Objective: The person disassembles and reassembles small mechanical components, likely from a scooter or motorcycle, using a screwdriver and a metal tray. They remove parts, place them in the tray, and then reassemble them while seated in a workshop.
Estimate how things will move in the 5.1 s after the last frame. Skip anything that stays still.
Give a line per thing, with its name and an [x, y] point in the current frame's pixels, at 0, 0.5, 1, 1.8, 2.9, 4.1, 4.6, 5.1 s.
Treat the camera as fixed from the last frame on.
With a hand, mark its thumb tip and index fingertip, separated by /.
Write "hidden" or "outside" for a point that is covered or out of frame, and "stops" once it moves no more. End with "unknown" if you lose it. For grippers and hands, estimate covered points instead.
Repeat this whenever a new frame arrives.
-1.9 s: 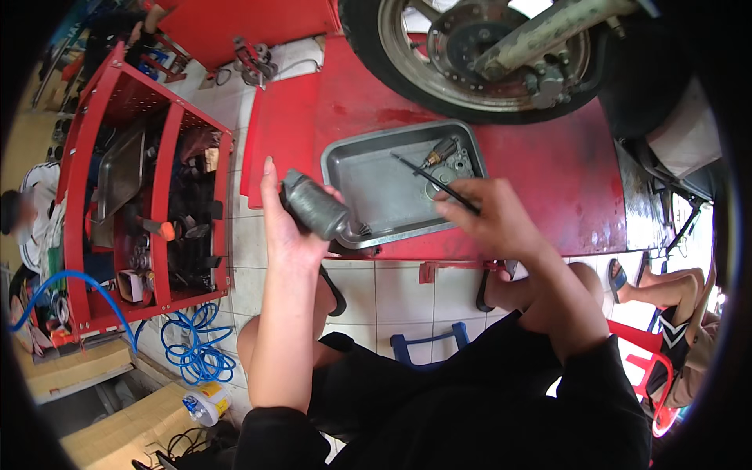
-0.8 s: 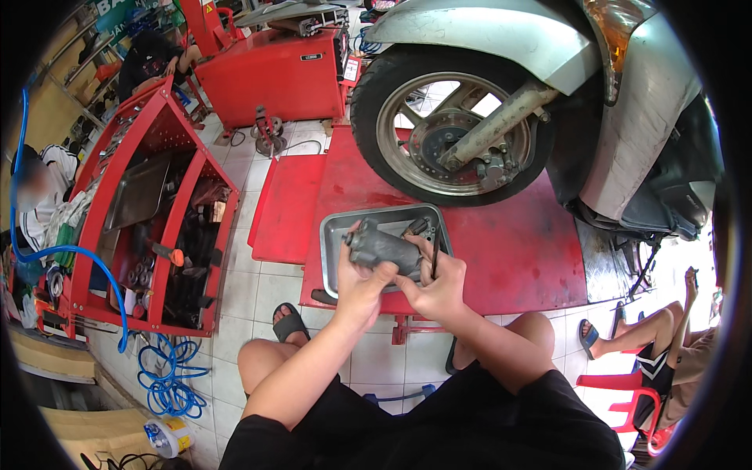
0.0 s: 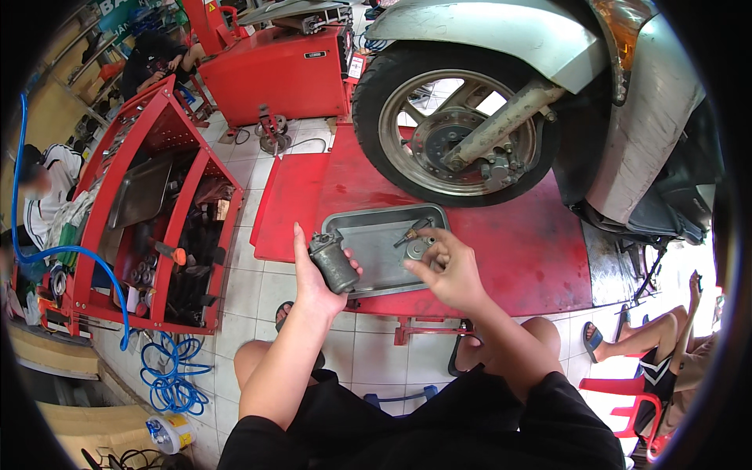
grey cylindrical starter motor housing: [336, 267] [350, 270] [358, 271] [365, 280] [345, 285] [374, 301] stops
long black screwdriver shaft: [432, 249] [413, 239] [453, 253] [453, 284] [429, 291] [439, 241] [438, 246] [436, 254]
grey metal motor end cap: [324, 242] [344, 242] [355, 244] [367, 252] [352, 263] [377, 277] stops
left hand: [290, 224]/[336, 242] [314, 228]/[355, 238] [327, 228]/[362, 245] [344, 237]/[360, 248] [345, 239]/[349, 259] [365, 258]/[383, 282] [363, 257]/[380, 282] [361, 257]/[378, 278]
right hand: [409, 265]/[420, 233] [419, 266]/[414, 238] [455, 251]/[426, 248] [433, 285]/[429, 273] [410, 295]/[404, 287] [418, 250]/[422, 220] [419, 255]/[419, 218] [416, 262]/[414, 240]

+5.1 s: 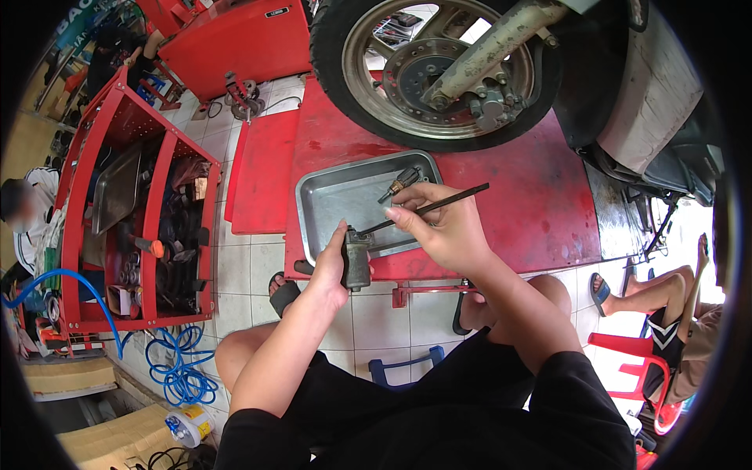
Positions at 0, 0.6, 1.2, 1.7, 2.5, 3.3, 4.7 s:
grey cylindrical starter motor housing: [357, 264] [306, 264] [299, 264] [301, 260] [303, 257] [336, 259] [332, 266]
long black screwdriver shaft: [423, 210] [382, 225] [375, 227] [386, 211] [375, 217] [421, 212] [414, 219]
grey metal motor end cap: [357, 239] [307, 240] [296, 242] [298, 237] [298, 233] [334, 230] [332, 237]
left hand: [340, 220]/[362, 241] [290, 218]/[303, 238] [281, 224]/[284, 242] [283, 217]/[292, 239] [280, 218]/[302, 235] [313, 211]/[344, 230] [311, 218]/[337, 241]
right hand: [400, 221]/[395, 195] [350, 223]/[347, 221] [353, 238]/[347, 233] [370, 220]/[364, 217] [359, 224]/[352, 219] [391, 218]/[382, 217] [380, 220]/[384, 210]

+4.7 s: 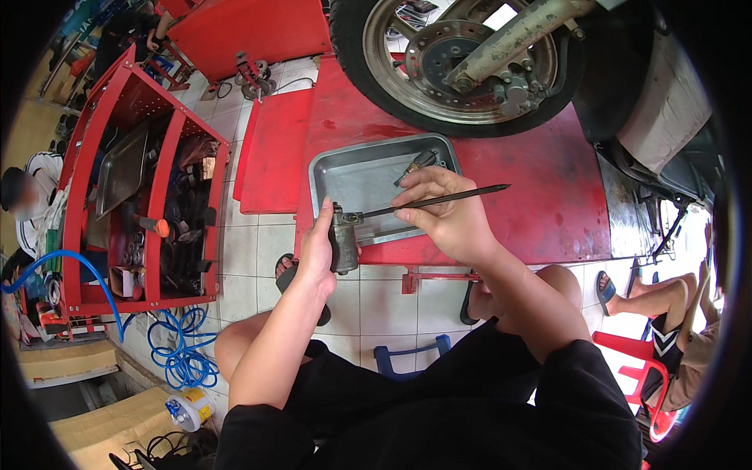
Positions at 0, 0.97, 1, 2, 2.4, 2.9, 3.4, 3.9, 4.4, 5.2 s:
grey cylindrical starter motor housing: [344, 248] [345, 249] [345, 249] [341, 246] [324, 248] [313, 253] [315, 250] [317, 247] stops
long black screwdriver shaft: [432, 201] [434, 202] [434, 202] [431, 212] [407, 217] [403, 211] [388, 200] [385, 206] [388, 197] [379, 243]
grey metal motor end cap: [344, 219] [344, 218] [344, 218] [341, 216] [326, 221] [313, 225] [313, 223] [314, 219] stops
left hand: [324, 198]/[349, 222] [325, 199]/[351, 220] [326, 198]/[351, 220] [321, 197]/[347, 219] [308, 198]/[327, 220] [298, 204]/[315, 228] [297, 202]/[318, 226] [298, 199]/[321, 221] stops
right hand: [398, 201]/[402, 191] [394, 220]/[399, 207] [393, 219]/[398, 206] [388, 214]/[389, 209] [366, 210]/[363, 217] [378, 209]/[377, 208] [379, 200]/[377, 191] [377, 210]/[375, 198] [385, 203]/[381, 186] [375, 247]/[368, 233]

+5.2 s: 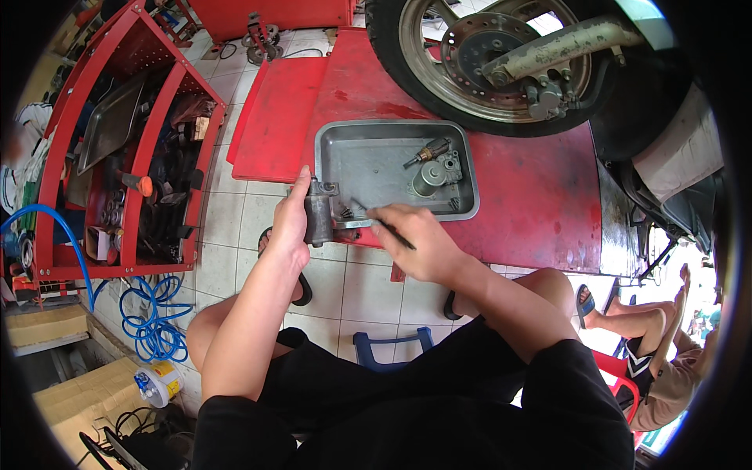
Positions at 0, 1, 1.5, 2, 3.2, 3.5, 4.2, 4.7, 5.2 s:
grey cylindrical starter motor housing: [318, 220] [321, 216] [322, 217] [321, 214] [322, 213] [326, 213] [398, 221] [302, 173] [251, 148]
long black screwdriver shaft: [385, 226] [401, 222] [392, 219] [393, 219] [398, 223] [408, 214] [454, 214] [557, 204] [449, 149]
grey metal motor end cap: [321, 189] [323, 186] [325, 186] [324, 183] [325, 182] [329, 181] [433, 225] [538, 178] [368, 149]
motor armature with shaft: hidden hidden hidden hidden hidden hidden hidden [309, 168] [246, 128]
left hand: [304, 167]/[326, 191] [308, 165]/[331, 188] [308, 163]/[332, 187] [305, 161]/[332, 182] [305, 159]/[333, 180] [318, 159]/[340, 179] [395, 240]/[413, 186] [336, 187]/[298, 124] [291, 125]/[246, 116]
right hand: [381, 229]/[374, 213] [397, 229]/[393, 214] [390, 226]/[385, 213] [389, 226]/[384, 214] [394, 227]/[387, 222] [408, 200]/[397, 206] [413, 251]/[430, 217] [525, 180]/[518, 166] [372, 168]/[393, 144]

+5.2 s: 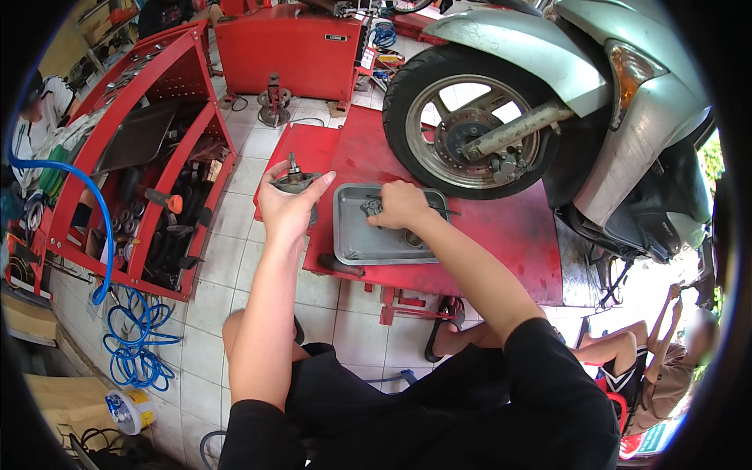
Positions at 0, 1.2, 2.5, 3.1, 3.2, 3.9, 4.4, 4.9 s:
grey cylindrical starter motor housing: [295, 190] [291, 182] [397, 250] [397, 258] [395, 256] [393, 258] [334, 237] [370, 260]
long black screwdriver shaft: [432, 209] hidden [431, 248] [430, 258] [430, 259] [428, 261] [472, 252] [447, 262]
grey metal motor end cap: [372, 207] [355, 210] stops
motor armature with shaft: [294, 174] [287, 166] [405, 249] [403, 259] [400, 258] [399, 258] [336, 235] [371, 258]
left hand: [333, 177]/[290, 165] [324, 166]/[286, 160] [403, 260]/[402, 228] [399, 274]/[399, 238] [397, 274]/[396, 238] [397, 273]/[396, 238] [349, 248]/[331, 215] [388, 278]/[372, 235]
right hand: [373, 223]/[389, 205] [361, 204]/[372, 200] [419, 243]/[428, 256] [413, 252]/[420, 262] [412, 253]/[417, 263] [412, 254]/[421, 266] [456, 225]/[455, 256] [464, 204]/[415, 241]

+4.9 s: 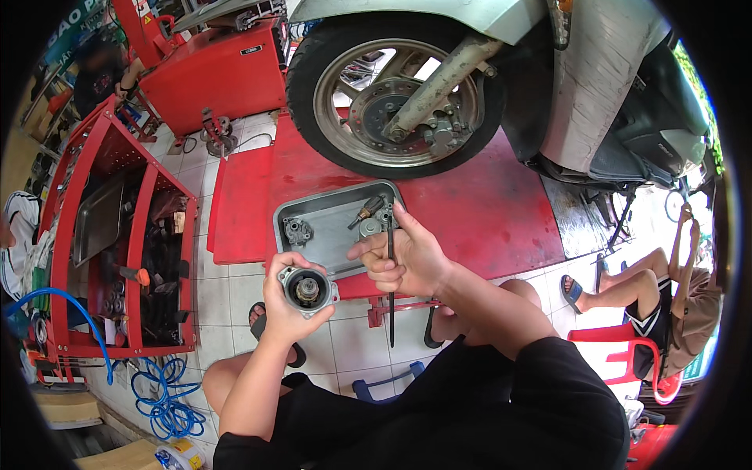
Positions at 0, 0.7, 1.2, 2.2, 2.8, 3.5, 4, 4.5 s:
grey cylindrical starter motor housing: [307, 290] [347, 299] [348, 290] [347, 289] [363, 276] [336, 264] [254, 270] [212, 236]
long black screwdriver shaft: [391, 273] [379, 301] [387, 286] [379, 285] [398, 266] [433, 251] [419, 244] [338, 225]
motor armature with shaft: [308, 288] [362, 297] [371, 284] [367, 283] [384, 268] [380, 253] [383, 240] [326, 247]
left hand: [333, 302]/[301, 265] [355, 303]/[351, 270] [360, 300]/[353, 269] [354, 301]/[348, 271] [358, 282]/[351, 257] [338, 267]/[325, 247] [276, 256]/[248, 243] [240, 223]/[230, 223]
right hand: [397, 199]/[348, 259] [352, 310]/[373, 294] [358, 294]/[383, 292] [354, 295]/[380, 291] [368, 262]/[383, 275] [414, 228]/[427, 246] [391, 209]/[399, 232] [324, 228]/[345, 237]

